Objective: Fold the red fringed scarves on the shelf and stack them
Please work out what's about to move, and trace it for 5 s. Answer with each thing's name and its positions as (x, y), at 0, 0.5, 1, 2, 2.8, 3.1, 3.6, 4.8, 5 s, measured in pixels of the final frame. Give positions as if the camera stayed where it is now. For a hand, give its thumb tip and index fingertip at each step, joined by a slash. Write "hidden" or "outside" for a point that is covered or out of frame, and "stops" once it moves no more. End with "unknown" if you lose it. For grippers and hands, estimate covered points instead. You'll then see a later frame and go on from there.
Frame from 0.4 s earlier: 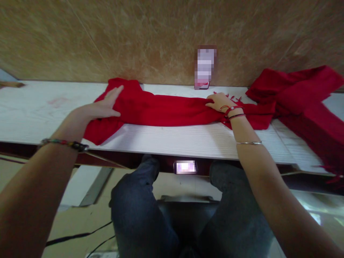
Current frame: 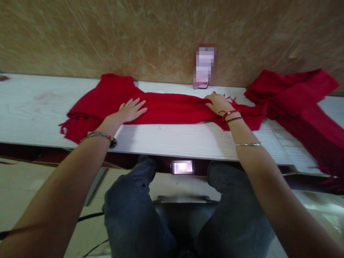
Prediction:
red fringed scarf: (160, 108) (136, 105) (130, 107) (138, 109) (128, 113) (139, 110) (153, 125) (154, 128) (156, 130)
left hand: (146, 108)/(144, 102) (158, 114)/(158, 105) (153, 114)/(158, 104) (173, 117)/(177, 116) (163, 103)/(168, 103) (174, 118)/(177, 118) (176, 109)/(177, 106) (169, 117)/(161, 99) unknown
right hand: (207, 103)/(203, 100) (199, 108)/(196, 101) (220, 105)/(214, 103) (243, 99)/(237, 96) (240, 114)/(233, 100) (278, 102)/(273, 88) (299, 95)/(291, 84) (235, 108)/(233, 107) (266, 96)/(254, 92)

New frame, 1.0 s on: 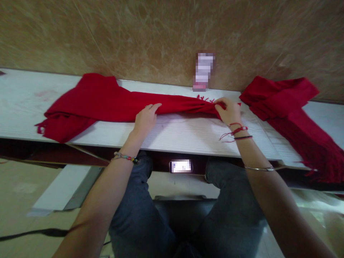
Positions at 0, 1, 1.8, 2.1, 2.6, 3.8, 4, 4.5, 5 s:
red fringed scarf: (134, 105) (142, 108) (133, 111) (143, 109) (156, 123) (155, 126) (158, 128) (145, 118) (148, 122)
left hand: (155, 113)/(160, 104) (175, 116)/(178, 115) (167, 103)/(171, 103) (176, 117)/(178, 117) (178, 109)/(178, 106) (170, 116)/(163, 99) unknown
right hand: (217, 106)/(212, 104) (238, 101)/(232, 98) (235, 114)/(229, 101) (267, 104)/(263, 92) (285, 99)/(278, 89) (231, 110)/(229, 108) (257, 99)/(247, 95) (222, 118)/(220, 114) (253, 93)/(252, 92)

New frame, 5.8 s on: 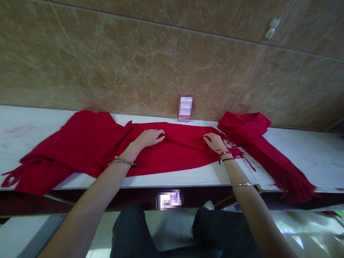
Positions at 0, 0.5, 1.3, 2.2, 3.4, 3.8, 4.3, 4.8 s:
red fringed scarf: (137, 152) (137, 154) (134, 144) (130, 144) (135, 147) (135, 145) (131, 145) (130, 145)
left hand: (163, 136)/(163, 133) (167, 145)/(167, 132) (174, 138)/(170, 130) (174, 143)/(177, 133) (187, 140)/(183, 133) (182, 139)/(179, 132) (179, 141)/(179, 134) unknown
right hand: (205, 137)/(202, 137) (202, 142)/(201, 138) (202, 144)/(201, 137) (218, 144)/(210, 142) (214, 137)/(213, 133) (215, 150)/(210, 146) (215, 152)/(210, 150) (226, 151)/(221, 152)

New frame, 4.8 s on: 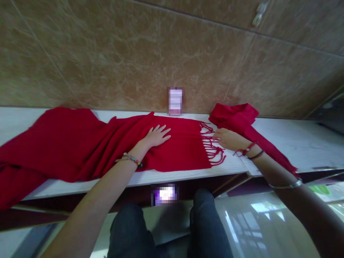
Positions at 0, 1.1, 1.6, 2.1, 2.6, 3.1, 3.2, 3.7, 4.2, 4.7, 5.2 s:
red fringed scarf: (116, 143) (116, 143) (119, 145) (116, 147) (115, 147) (116, 146) (115, 147) (116, 147) (114, 148) (116, 147) (91, 157)
right hand: (217, 143)/(212, 144) (208, 138)/(205, 138) (211, 134)/(209, 136) unknown

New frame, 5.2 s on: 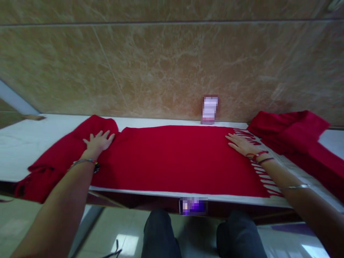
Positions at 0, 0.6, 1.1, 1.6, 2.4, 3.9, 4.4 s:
left hand: (112, 133)/(107, 131) (145, 136)/(141, 129) (149, 136)/(153, 136) (146, 137)/(149, 133) (154, 140)/(153, 139) (161, 135)/(160, 131) (162, 136)/(162, 131)
right hand: (229, 144)/(225, 137) (217, 153)/(213, 144) (208, 147)/(205, 139) (209, 146)/(206, 140) (209, 146)/(206, 140) (209, 155)/(207, 145) (219, 161)/(213, 152)

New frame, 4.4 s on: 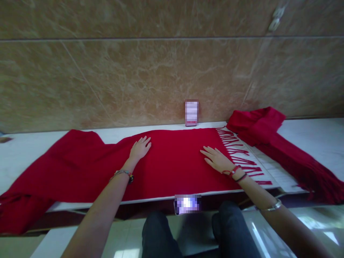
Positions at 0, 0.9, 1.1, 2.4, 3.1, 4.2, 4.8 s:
right hand: (204, 159)/(199, 152) (194, 161)/(193, 151) (205, 158)/(205, 149) (189, 149)/(189, 140) (183, 143)/(186, 133) (203, 131)/(206, 125) (161, 141)/(162, 133)

